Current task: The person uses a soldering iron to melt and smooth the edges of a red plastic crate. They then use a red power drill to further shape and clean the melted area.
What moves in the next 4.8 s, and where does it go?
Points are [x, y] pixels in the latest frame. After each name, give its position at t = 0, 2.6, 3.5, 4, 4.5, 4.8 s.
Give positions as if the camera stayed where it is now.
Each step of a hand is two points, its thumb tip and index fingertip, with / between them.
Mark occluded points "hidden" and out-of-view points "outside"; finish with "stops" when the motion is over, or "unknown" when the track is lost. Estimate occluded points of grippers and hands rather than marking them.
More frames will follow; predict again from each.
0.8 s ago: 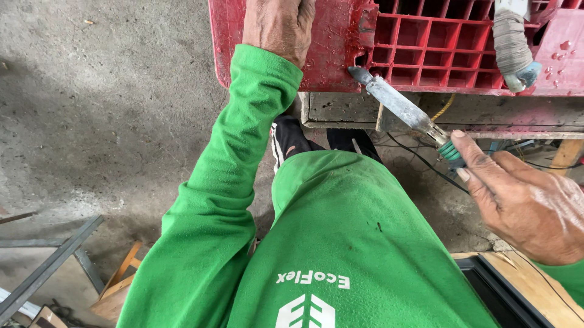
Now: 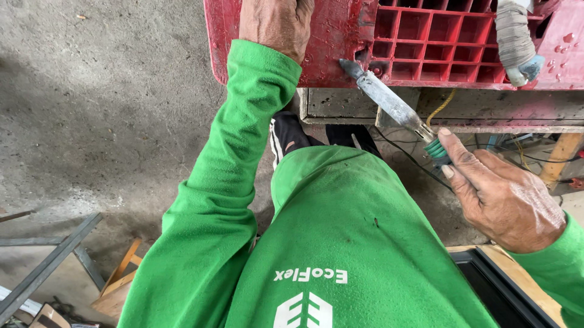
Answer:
soldering iron with green and black handle: [419, 127] [411, 133] [402, 134] [555, 138] outside outside
right hand: [446, 176]/[443, 131] [430, 186]/[435, 140] [418, 185]/[425, 150] [509, 178]/[519, 155] outside outside

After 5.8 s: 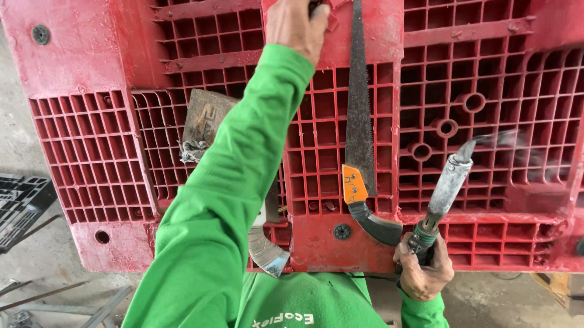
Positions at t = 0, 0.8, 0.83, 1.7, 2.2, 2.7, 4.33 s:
soldering iron with green and black handle: [434, 214] [448, 229] [442, 229] [288, 283] [281, 288] [280, 291] [245, 264]
small red plastic piece: [329, 20] [262, 215] [253, 234] hidden hidden hidden hidden
left hand: outside [257, 225]/[254, 205] [247, 239]/[244, 223] [153, 256]/[148, 256] [154, 262]/[150, 254] [163, 256]/[159, 249] unknown
right hand: [405, 244]/[421, 225] [426, 241]/[432, 229] [428, 241]/[432, 231] [277, 310]/[289, 293] [274, 319]/[283, 297] [272, 325]/[284, 298] [265, 315]/[263, 269]

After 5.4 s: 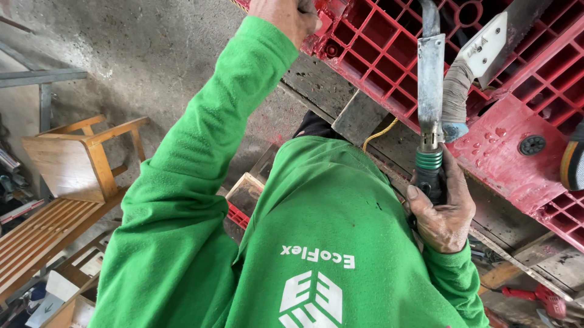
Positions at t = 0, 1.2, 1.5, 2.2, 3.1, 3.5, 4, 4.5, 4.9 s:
soldering iron with green and black handle: [430, 133] [400, 116] [399, 113] [392, 102] [380, 94] [383, 92] [386, 94] [372, 101] [375, 100]
small red plastic piece: [323, 23] [322, 19] [316, 21] [320, 19] [314, 13] [315, 16] [319, 21] stops
left hand: [315, 19]/[305, 19] [320, 30]/[309, 24] [307, 33]/[301, 23] [306, 34]/[314, 13] [308, 36]/[312, 18] [306, 38]/[311, 23] [309, 38]/[313, 20] [312, 37]/[313, 23] [314, 38]/[314, 24]
right hand: [408, 188]/[440, 147] [398, 167]/[422, 132] [398, 165]/[421, 130] [399, 152]/[417, 117] [391, 142]/[400, 105] [397, 141]/[407, 105] [400, 142]/[407, 107] [384, 146]/[389, 112] [385, 145]/[391, 111]

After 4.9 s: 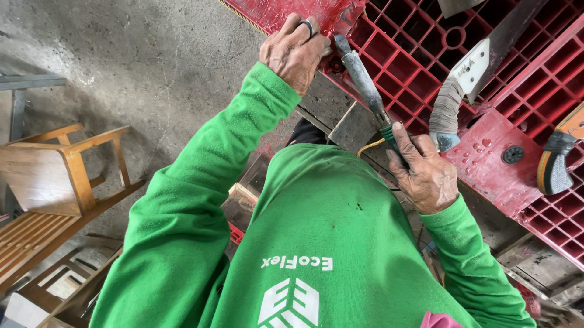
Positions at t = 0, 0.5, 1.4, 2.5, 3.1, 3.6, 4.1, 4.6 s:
soldering iron with green and black handle: [381, 113] [382, 115] [379, 116] [375, 124] [370, 124] [357, 128] [356, 128] [319, 128]
left hand: [325, 55]/[326, 42] [324, 52]/[325, 40] [316, 58]/[326, 37] [315, 53]/[326, 39] [315, 50]/[325, 37] [313, 50]/[323, 40] [314, 46]/[325, 40] [310, 45]/[324, 39]
right hand: [389, 155]/[396, 124] [393, 159]/[402, 127] [386, 159]/[401, 122] [378, 166]/[393, 136] [374, 168]/[389, 138] [355, 174]/[374, 145] [354, 176]/[373, 145] [300, 167]/[328, 147]

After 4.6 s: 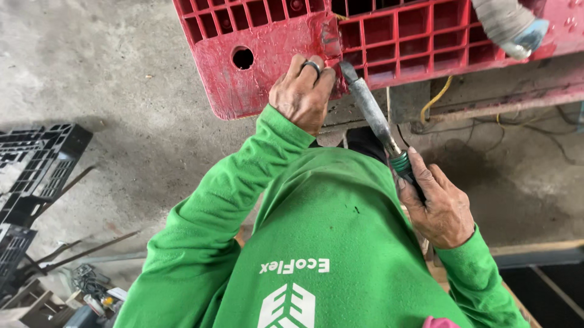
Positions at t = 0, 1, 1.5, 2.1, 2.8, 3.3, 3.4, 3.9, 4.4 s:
soldering iron with green and black handle: [388, 139] [391, 141] [371, 159] [359, 157] stops
left hand: [322, 89]/[328, 75] [315, 79]/[329, 64] [313, 70]/[333, 64] [311, 71]/[333, 63] [312, 69]/[332, 64] [316, 68]/[332, 63] [314, 68]/[332, 64] [315, 69]/[334, 65] [315, 70]/[328, 65]
right hand: [402, 185]/[413, 149] [406, 183]/[414, 149] [376, 201]/[390, 173] [362, 204]/[377, 176] [359, 202]/[378, 174] [355, 202]/[375, 172] [354, 202]/[375, 172] stops

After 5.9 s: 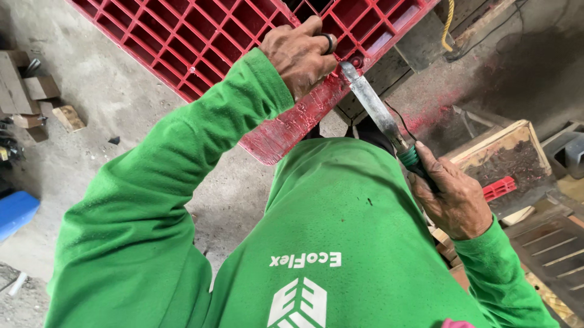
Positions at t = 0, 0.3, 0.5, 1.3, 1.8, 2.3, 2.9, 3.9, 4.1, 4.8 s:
soldering iron with green and black handle: [396, 137] [387, 141] [381, 143] [393, 141] [389, 143] [386, 151] [344, 163] [308, 158] [309, 167] [309, 166]
right hand: [413, 181]/[419, 144] [401, 185]/[410, 149] [392, 188]/[401, 153] [405, 187]/[414, 157] [404, 186]/[410, 155] [403, 192]/[407, 161] [342, 208]/[355, 183] [286, 196]/[315, 178] [295, 203]/[315, 185] [292, 206]/[311, 187]

